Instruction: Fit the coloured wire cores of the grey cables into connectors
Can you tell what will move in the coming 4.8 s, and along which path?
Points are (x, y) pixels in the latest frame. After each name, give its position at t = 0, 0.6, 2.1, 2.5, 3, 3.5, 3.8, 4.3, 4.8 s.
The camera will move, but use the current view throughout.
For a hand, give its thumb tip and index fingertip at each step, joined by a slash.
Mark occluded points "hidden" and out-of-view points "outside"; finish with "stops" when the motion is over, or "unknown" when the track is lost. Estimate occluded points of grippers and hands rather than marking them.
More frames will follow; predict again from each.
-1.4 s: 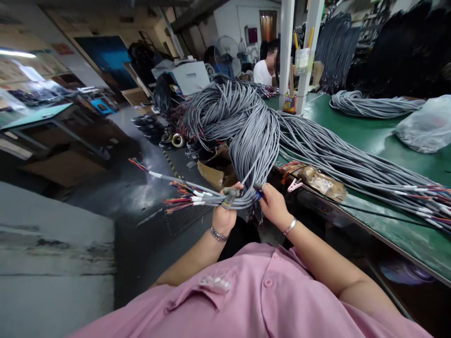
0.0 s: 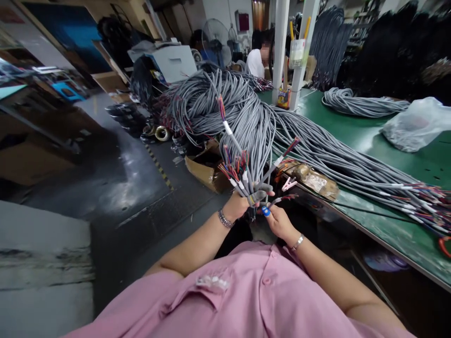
bunch of grey cables with coloured wire ends: (251, 185) (255, 189) (258, 187) stops
left hand: (263, 195)/(268, 191) (273, 199)/(268, 202) (272, 196)/(269, 202) (276, 201)/(270, 207) (274, 198)/(270, 203) (277, 201)/(270, 206) (275, 199)/(271, 205) (273, 197)/(270, 201) (274, 194)/(271, 201)
right hand: (264, 210)/(260, 213) (271, 214)/(268, 206) (280, 198)/(279, 200) (276, 195)/(274, 196) (278, 194)/(276, 198) (276, 194)/(275, 197) (279, 194)/(278, 198) (281, 198)/(280, 200) (281, 200)/(280, 202)

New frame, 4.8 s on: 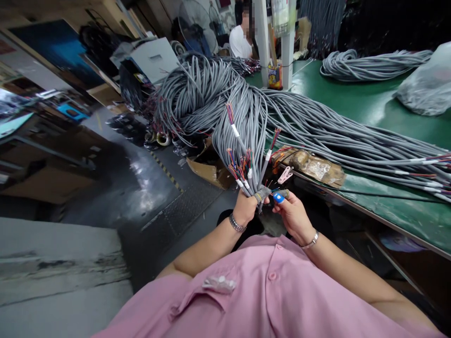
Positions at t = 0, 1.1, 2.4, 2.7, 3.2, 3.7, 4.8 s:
bunch of grey cables with coloured wire ends: (252, 185) (251, 184) (262, 176) (265, 176) (266, 178) stops
left hand: (268, 190)/(267, 198) (267, 192)/(264, 197) (280, 189)/(274, 195) (282, 188)/(278, 191) (283, 190)/(277, 194) stops
right hand: (276, 196)/(277, 198) (274, 190)/(274, 192) (294, 174)/(285, 180) (295, 171)/(281, 178) stops

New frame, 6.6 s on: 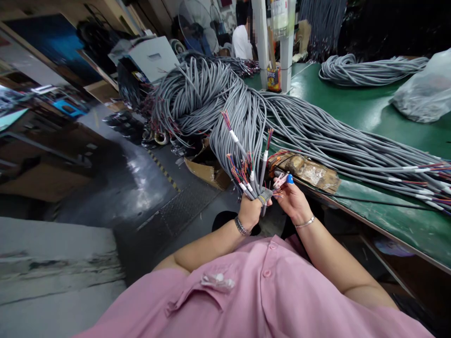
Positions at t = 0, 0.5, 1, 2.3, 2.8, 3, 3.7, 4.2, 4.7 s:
left hand: (270, 191)/(269, 198) (269, 195)/(268, 202) (273, 204)/(270, 208) (268, 201)/(265, 205) (270, 197)/(266, 202) (272, 196)/(268, 201) (275, 198)/(270, 200) (274, 194)/(270, 200) (276, 194)/(270, 200)
right hand: (287, 176)/(281, 178) (293, 177)/(279, 184) (274, 196)/(274, 198) (271, 197)/(270, 199) (285, 181)/(278, 185) (289, 178)/(280, 185) (295, 175)/(281, 181) (289, 176)/(281, 181) (288, 175)/(281, 180)

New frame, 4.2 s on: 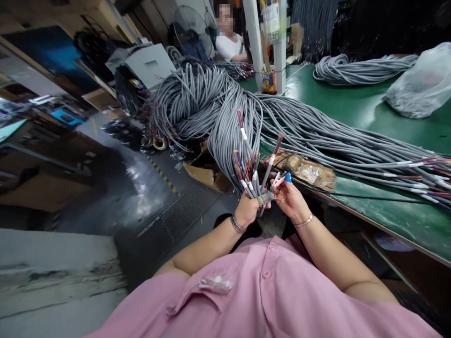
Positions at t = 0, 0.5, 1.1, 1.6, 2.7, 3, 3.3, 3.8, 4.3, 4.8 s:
bunch of grey cables with coloured wire ends: (254, 188) (255, 187) (254, 188) (255, 188) (251, 190) (253, 193) (258, 196) (249, 192) (246, 191) (250, 188)
left hand: (272, 194)/(268, 200) (273, 194)/(269, 200) (272, 193)/(269, 201) (272, 193)/(269, 201) (267, 193)/(265, 199) (268, 200)/(266, 204) (274, 211)/(270, 210) (267, 200)/(265, 202) (262, 197)/(262, 201) (267, 196)/(264, 199)
right hand: (286, 176)/(278, 181) (285, 174)/(279, 180) (285, 177)/(278, 180) (287, 174)/(279, 179) (284, 181)/(275, 187) (274, 195)/(273, 195) (271, 201)/(269, 200) (270, 199)/(270, 199) (266, 195)/(268, 197) (289, 179)/(277, 186)

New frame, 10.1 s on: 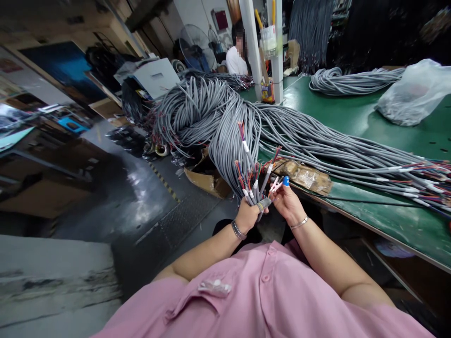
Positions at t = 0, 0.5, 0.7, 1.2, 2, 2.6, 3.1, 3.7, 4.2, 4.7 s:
bunch of grey cables with coloured wire ends: (254, 193) (254, 192) (255, 191) (255, 195) (255, 195) (249, 196) (252, 193) (247, 197) (234, 205) (235, 213)
left hand: (269, 200)/(266, 205) (270, 198)/(266, 205) (270, 198)/(266, 204) (270, 200)/(268, 206) (269, 197)/(267, 202) (264, 198)/(262, 203) (266, 193)/(265, 196) (263, 199)/(260, 200) (247, 206)/(251, 199) (251, 224)/(253, 213)
right hand: (283, 179)/(278, 184) (283, 179)/(278, 183) (283, 178)/(278, 183) (286, 178)/(277, 185) (282, 179)/(276, 182) (285, 179)/(275, 183) (282, 179)/(276, 182) (290, 183)/(280, 187) (285, 198)/(280, 198) unknown

